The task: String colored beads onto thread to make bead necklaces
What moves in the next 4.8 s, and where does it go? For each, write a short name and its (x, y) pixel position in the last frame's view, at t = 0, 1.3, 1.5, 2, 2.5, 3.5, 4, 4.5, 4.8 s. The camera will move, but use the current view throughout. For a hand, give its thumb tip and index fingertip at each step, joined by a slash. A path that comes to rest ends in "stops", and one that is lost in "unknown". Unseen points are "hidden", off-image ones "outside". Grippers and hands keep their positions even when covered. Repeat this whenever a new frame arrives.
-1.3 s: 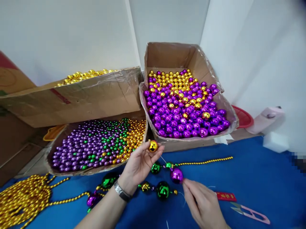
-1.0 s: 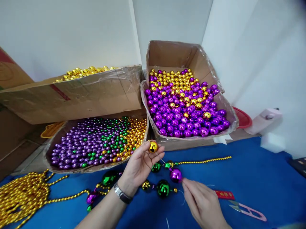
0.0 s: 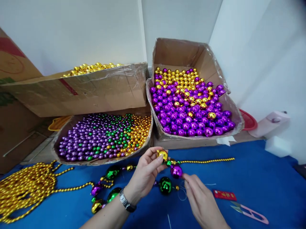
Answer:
long beading needle: (171, 165) (173, 163) (173, 162) (172, 164) (168, 165) (163, 159) (164, 159) (179, 170) (188, 163)
medium purple bead: (176, 172) (181, 176) (182, 176) (181, 178) (176, 180) (182, 177) (183, 178) (189, 181) (192, 179)
medium gold bead: (163, 156) (169, 162) (170, 161) (168, 163) (162, 165) (166, 164) (167, 164) (182, 173) (206, 180)
small green bead: (169, 163) (177, 168) (178, 167) (177, 170) (173, 171) (173, 168) (175, 170) hidden hidden
left hand: (163, 157)/(162, 149) (123, 142)/(128, 142) (124, 141)/(128, 142) (133, 145)/(134, 145) (138, 147)/(140, 145) (152, 149)/(154, 148) (154, 151)/(156, 149) (176, 165)/(178, 165) (190, 159)/(190, 162)
right hand: (189, 186)/(180, 178) (188, 177)/(184, 169) (189, 178)/(186, 170) (188, 178)/(185, 171) (185, 179)/(182, 171) (190, 179)/(188, 170) (191, 180)/(189, 171) (192, 183)/(188, 175) (200, 178)/(194, 166)

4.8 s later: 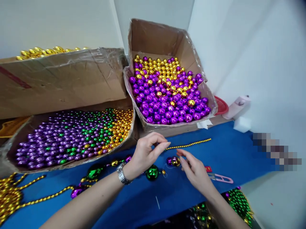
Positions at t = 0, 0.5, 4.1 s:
long beading needle: (167, 149) (191, 126) (155, 155)
left hand: (169, 145)/(169, 148) (173, 148)/(172, 138) unknown
right hand: (180, 161)/(176, 152) (190, 146)/(183, 144) (163, 180)/(158, 169)

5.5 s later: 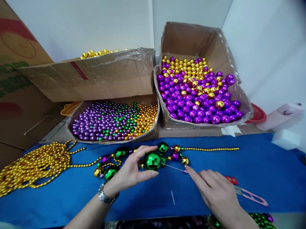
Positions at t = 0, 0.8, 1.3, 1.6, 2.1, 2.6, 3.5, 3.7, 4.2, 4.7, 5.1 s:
long beading needle: (175, 168) (172, 173) (171, 153) (176, 148) (171, 154) (172, 153) (184, 159) (187, 156) (186, 147) (179, 150) (176, 152)
large green bead: (153, 162) (159, 166) (180, 164) (185, 160) (179, 163) (180, 163) (182, 173) (185, 177) stops
small gold bead: hidden hidden hidden hidden (158, 136) (163, 141) hidden hidden hidden hidden hidden
left hand: (157, 173)/(157, 148) (165, 177)/(160, 154) (136, 127)/(138, 127) (138, 128)/(140, 129) (156, 136)/(158, 132) (161, 141)/(162, 138) (184, 161)/(186, 162) (188, 142)/(189, 147) (178, 109)/(175, 105) (168, 123)/(168, 122) (168, 128)/(167, 123)
right hand: (200, 178)/(187, 168) (187, 183)/(177, 175) (192, 179)/(186, 171) (198, 174)/(191, 169) (193, 177)/(186, 172) (194, 178)/(186, 171) (194, 176)/(188, 165) (192, 169)/(184, 166) (195, 165)/(187, 163) (191, 171)/(184, 166) (189, 173)/(182, 169)

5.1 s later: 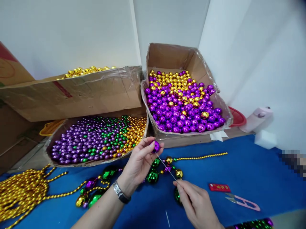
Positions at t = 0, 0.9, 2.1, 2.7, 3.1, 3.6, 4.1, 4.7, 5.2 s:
long beading needle: (166, 167) (167, 170) (171, 158) (163, 170) (163, 171) (162, 173) (174, 190) (173, 202) (183, 206)
medium purple bead: (156, 146) (153, 149) (179, 173) (173, 182) (173, 184) (172, 187) (179, 197) (173, 208) hidden
small green bead: hidden hidden hidden (151, 157) (149, 157) (150, 160) (169, 190) hidden hidden
left hand: (155, 144)/(154, 139) (155, 147)/(151, 141) (124, 143)/(125, 142) (150, 157)/(151, 153) (149, 156)/(149, 153) (150, 160)/(148, 157) (170, 189)/(169, 184) (166, 196)/(170, 197) (177, 219)/(182, 215)
right hand: (181, 190)/(174, 186) (181, 191)/(174, 189) (184, 187)/(181, 189) (180, 195)/(176, 198) (181, 198)/(177, 201) (181, 200)/(176, 201) (184, 213)/(180, 205) (176, 217)/(173, 206) (184, 223)/(179, 208)

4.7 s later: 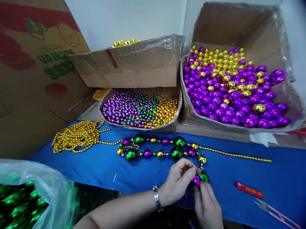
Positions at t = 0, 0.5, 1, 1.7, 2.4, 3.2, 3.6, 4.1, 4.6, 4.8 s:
multicolored bead necklace: (157, 148) (157, 148) (157, 148) (157, 148) (157, 148) (159, 146) (157, 147) (162, 145) stops
long beading needle: (197, 177) (206, 184) (201, 185) (211, 182) (247, 167) (287, 180) (299, 165) outside outside outside
large green bead: (204, 178) (204, 178) (204, 178) (204, 178) (204, 178) hidden hidden (210, 179) (208, 173) (212, 168)
medium purple bead: (196, 181) hidden hidden hidden hidden hidden hidden (212, 178) (203, 170) (209, 164)
left hand: (195, 169)/(198, 171) (200, 190)/(205, 190) (196, 188)/(200, 184) (197, 182)/(202, 183) (208, 193)/(212, 193) (241, 193)/(237, 192) (245, 181)/(239, 181) (229, 165)/(227, 169) (227, 159)/(223, 165) (223, 154)/(218, 159)
right hand: (195, 189)/(193, 180) (206, 196)/(202, 183) (200, 190)/(194, 180) (202, 185)/(196, 179) (225, 182)/(218, 179) (254, 188)/(250, 180) (265, 173)/(263, 168) (280, 150)/(271, 146) (288, 143)/(278, 140) outside/(301, 139)

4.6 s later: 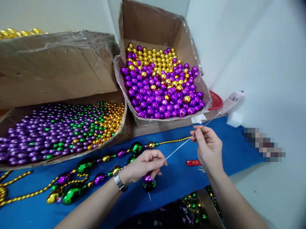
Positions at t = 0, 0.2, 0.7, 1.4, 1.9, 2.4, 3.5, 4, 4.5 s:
multicolored bead necklace: (112, 165) (113, 164) (128, 164) (136, 156) (135, 160) (134, 164) (132, 166) (131, 172) (126, 165)
long beading needle: (214, 118) (234, 109) (215, 138) hidden hidden hidden hidden (233, 155) (233, 155)
medium gold bead: hidden hidden (161, 163) (166, 160) (160, 163) (159, 167) (157, 179) hidden hidden
large green bead: (150, 184) (149, 180) (149, 171) (154, 165) (149, 168) (148, 172) (144, 182) (165, 174) (177, 186)
medium purple bead: (148, 182) (149, 175) (151, 160) (157, 150) (148, 151) (152, 159) (147, 168) (166, 168) hidden
left hand: (166, 160)/(166, 165) (160, 158)/(159, 164) (159, 129)/(160, 134) (157, 125)/(157, 127) (154, 122)/(151, 127) (171, 137)/(172, 140) (191, 126)/(184, 134) (181, 140)/(175, 149) (198, 178)/(193, 183)
right hand: (198, 131)/(195, 128) (211, 125)/(207, 122) (218, 149)/(218, 148) (204, 133)/(204, 130) (201, 127)/(195, 121) (170, 138)/(158, 132) (221, 60)/(212, 84) unknown

